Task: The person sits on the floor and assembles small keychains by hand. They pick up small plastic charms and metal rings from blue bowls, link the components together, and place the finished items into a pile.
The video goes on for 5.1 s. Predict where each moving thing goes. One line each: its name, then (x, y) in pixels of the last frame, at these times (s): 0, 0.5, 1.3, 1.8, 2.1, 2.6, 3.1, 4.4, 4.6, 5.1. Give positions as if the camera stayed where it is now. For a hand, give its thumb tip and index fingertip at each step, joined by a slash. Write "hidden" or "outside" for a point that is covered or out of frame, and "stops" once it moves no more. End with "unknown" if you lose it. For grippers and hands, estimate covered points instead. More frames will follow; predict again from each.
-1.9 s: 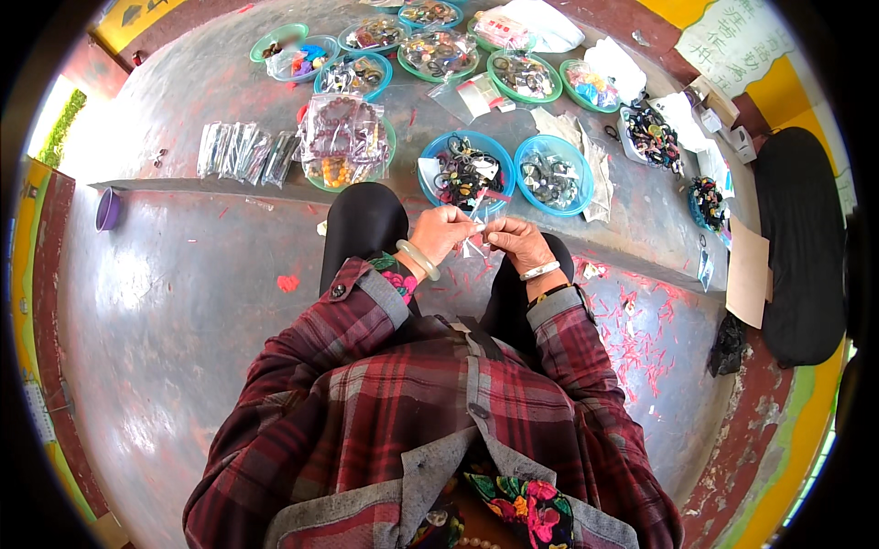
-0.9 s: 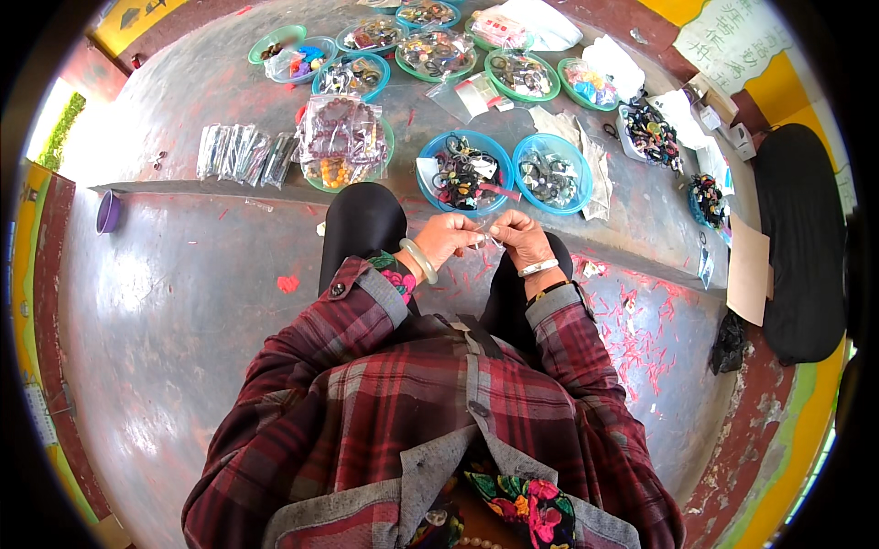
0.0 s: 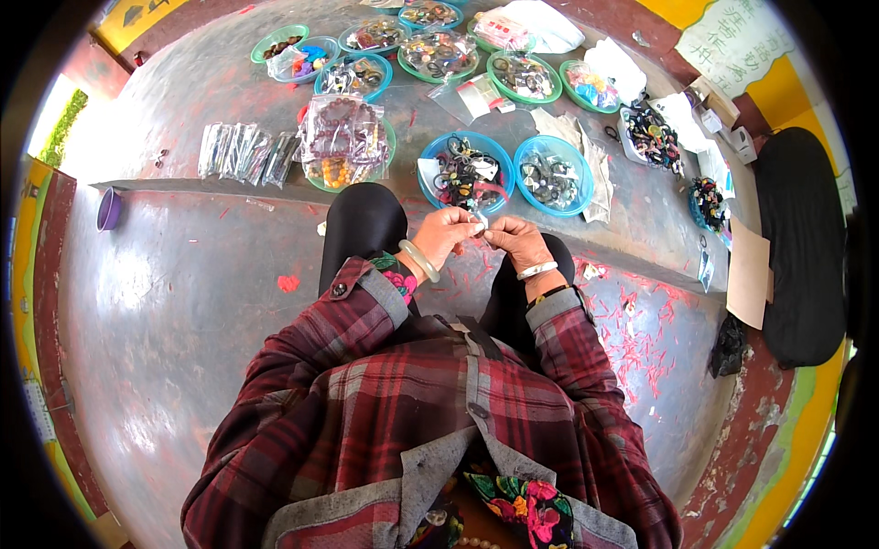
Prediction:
small clear plastic bag with red strip: (482, 214) (484, 225) (484, 241) (483, 243) (483, 239) (484, 242) (476, 235) (468, 240) (478, 250) hidden
left hand: (476, 224)/(476, 224) (470, 232)/(468, 232) (475, 225)/(480, 224) (473, 227)/(482, 224) (472, 223)/(483, 223) (472, 223)/(482, 223) (466, 218)/(477, 218) (462, 232)/(465, 229) (468, 249)/(467, 250) (461, 274)/(460, 277)
right hand: (488, 234)/(492, 232) (493, 233)/(501, 214) (500, 228)/(493, 231) (504, 230)/(491, 236) (509, 224)/(492, 230) (512, 220)/(491, 230) (505, 226)/(491, 227) (481, 237)/(480, 229) (498, 207)/(498, 202) (471, 195)/(470, 186)

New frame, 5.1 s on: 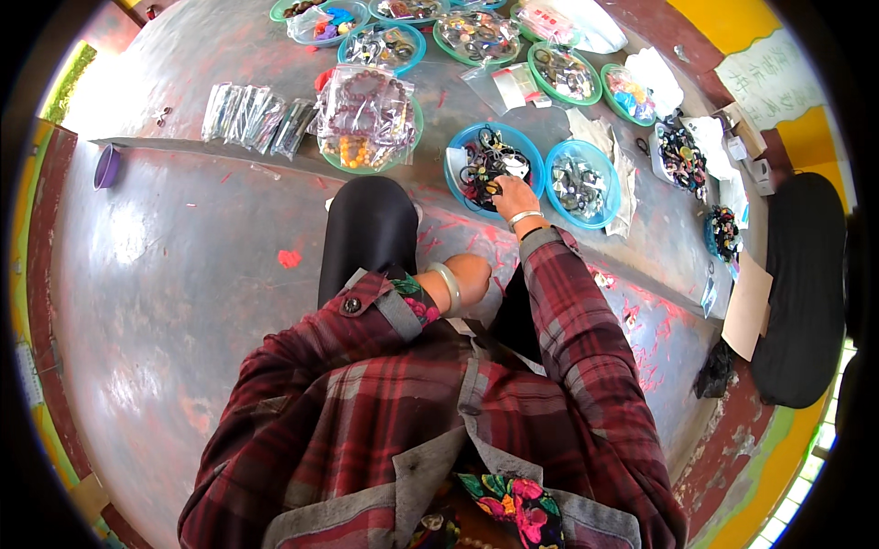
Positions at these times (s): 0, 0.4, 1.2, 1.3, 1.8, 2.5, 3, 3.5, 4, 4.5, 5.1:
small clear plastic bag with red strip: hidden hidden hidden hidden (498, 278) (499, 259) (503, 252) stops
bunch of black elastic loops with charms: (494, 185) (491, 183) (519, 163) (522, 155) (533, 150) (568, 203) (557, 237) (566, 235) (564, 232) (562, 239) (547, 235)
left hand: (480, 280)/(479, 282) (479, 282)/(476, 284) (483, 280)/(481, 281) (483, 280)/(480, 281) (483, 277)/(483, 277) (492, 255)/(482, 257) (494, 252)/(487, 256) stops
right hand: (498, 194)/(498, 183) (493, 190)/(495, 184) (536, 154)/(532, 156) (541, 152)/(537, 153) (544, 152)/(546, 146) (569, 202)/(566, 196) (563, 242)/(562, 218) (574, 241)/(573, 219) (568, 241)/(570, 217) (564, 239)/(567, 223) (549, 245)/(555, 219)

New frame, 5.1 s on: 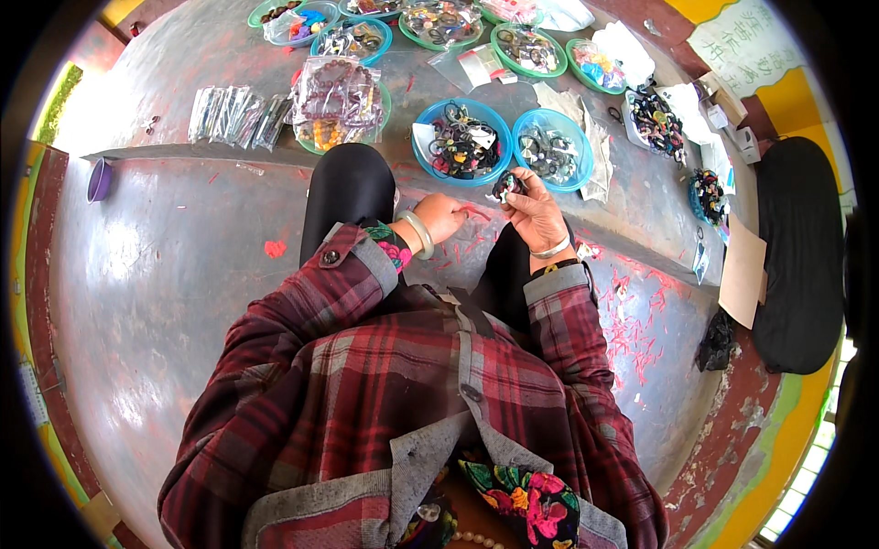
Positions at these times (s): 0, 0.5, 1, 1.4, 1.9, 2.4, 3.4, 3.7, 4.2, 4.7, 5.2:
bunch of black elastic loops with charms: (508, 187) (488, 200) (481, 202) (481, 200) (482, 193) (481, 193) (464, 195) stops
left hand: (466, 215)/(459, 216) (460, 215)/(464, 206) (461, 214)/(462, 215) (466, 216)/(465, 216) (472, 209)/(478, 210) (476, 211)/(483, 208) (470, 195)/(472, 192) (472, 199)/(475, 197) (473, 200)/(469, 195) (463, 192)/(468, 188) (458, 191)/(465, 190)
right hand: (511, 195)/(516, 171) (487, 203)/(491, 187) (476, 215)/(478, 192) (479, 212)/(480, 191) (483, 205)/(490, 182) (481, 205)/(487, 184) (490, 207)/(483, 192) (485, 214)/(483, 202) stops

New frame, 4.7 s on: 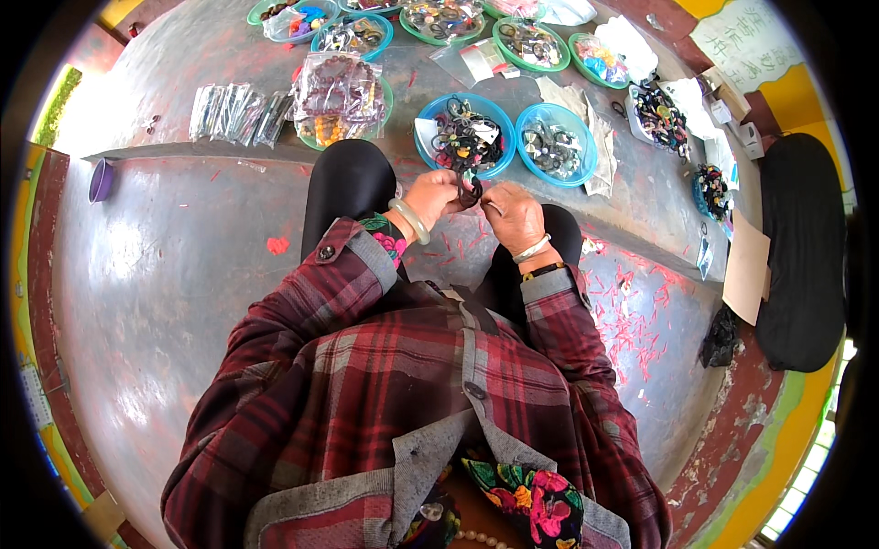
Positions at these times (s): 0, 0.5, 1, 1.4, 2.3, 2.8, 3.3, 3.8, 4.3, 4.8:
left hand: (466, 188)/(472, 183) (462, 187)/(468, 185) (468, 199)/(477, 183) (471, 186)/(471, 182) (476, 199)/(480, 194) (476, 209)/(481, 198) (470, 186)/(476, 186) (471, 186)/(477, 182) (474, 194)/(476, 190) (476, 195)/(480, 190)
right hand: (489, 202)/(489, 199) (488, 204)/(487, 202) (487, 204)/(487, 203) (486, 204)/(485, 202) (496, 194)/(491, 197) (490, 197)/(489, 201) (501, 186)/(504, 185) (490, 193)/(496, 194) stops

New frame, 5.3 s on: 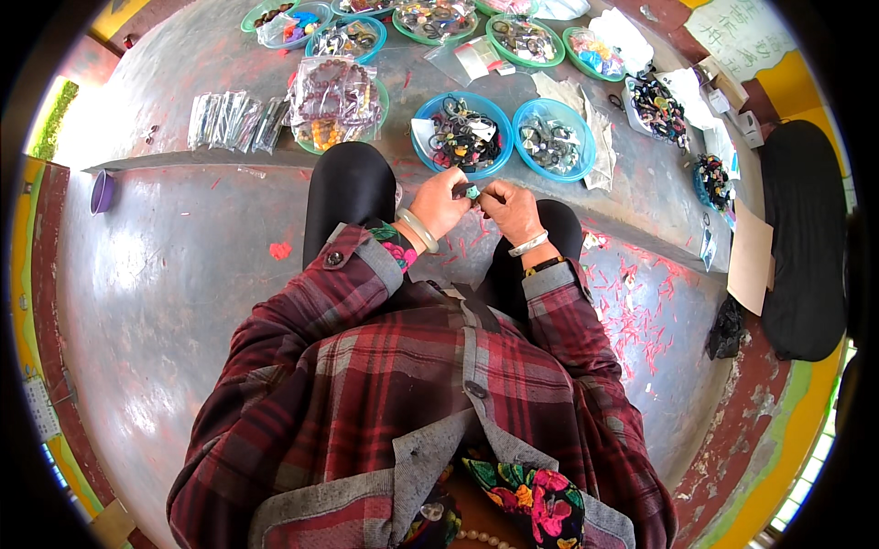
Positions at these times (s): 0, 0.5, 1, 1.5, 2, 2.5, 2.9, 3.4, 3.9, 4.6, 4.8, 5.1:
small clear plastic bag with red strip: (474, 205) (475, 206) (473, 206) (471, 208) (497, 186) (489, 187) (485, 196) (486, 199) (485, 205) stops
bunch of black elastic loops with charms: (468, 194) (471, 199) (468, 199) (471, 204) (498, 178) (490, 178) (489, 186) (491, 190) (492, 197) stops
left hand: (471, 199)/(464, 188) (476, 194)/(475, 188) (473, 200)/(466, 187) (472, 204)/(466, 189) (475, 194)/(481, 166) (479, 196)/(485, 187) (480, 203)/(486, 199) (479, 207)/(490, 204) stops
right hand: (482, 198)/(484, 201) (485, 193)/(487, 202) (480, 200)/(482, 203) (479, 205)/(483, 204) (513, 178)/(510, 185) (504, 182)/(502, 189) (501, 182)/(504, 175) (501, 191)/(501, 180) (497, 194)/(494, 186) (492, 203)/(489, 189) stops

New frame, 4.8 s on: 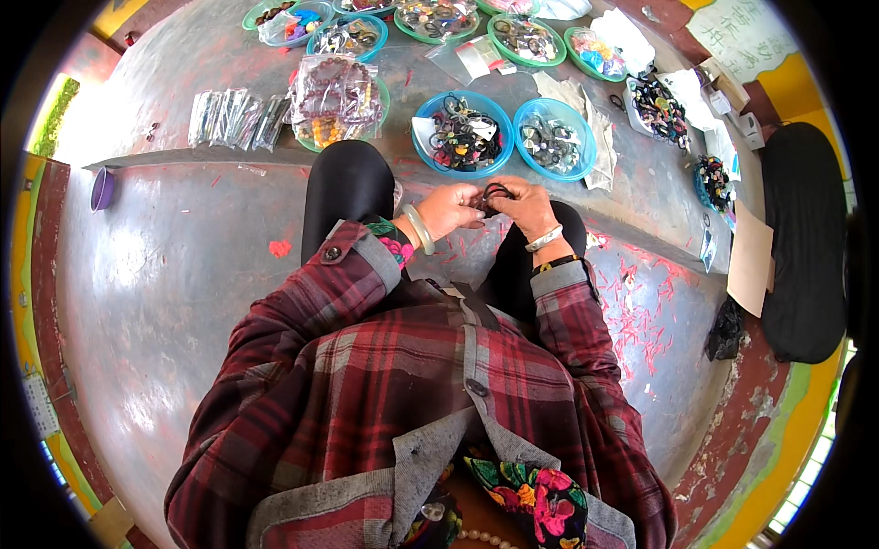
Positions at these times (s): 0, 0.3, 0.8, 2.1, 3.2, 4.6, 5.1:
small clear plastic bag with red strip: (486, 205) (484, 208) (485, 205) (477, 206) (471, 198) (471, 198) (468, 206)
bunch of black elastic loops with charms: (492, 199) (487, 201) (486, 201) (478, 208) (472, 199) (471, 203) (469, 211)
left hand: (481, 214)/(494, 201) (480, 209)/(491, 201) (478, 206)/(490, 196) (473, 189)/(478, 192) (461, 175)/(475, 179) (468, 176)/(479, 182) (470, 178)/(479, 183)
right hand: (492, 202)/(489, 192) (487, 200)/(485, 192) (495, 190)/(495, 187) (487, 201)/(487, 194) (491, 195)/(490, 182) (492, 197)/(487, 188) (477, 212)/(470, 201)

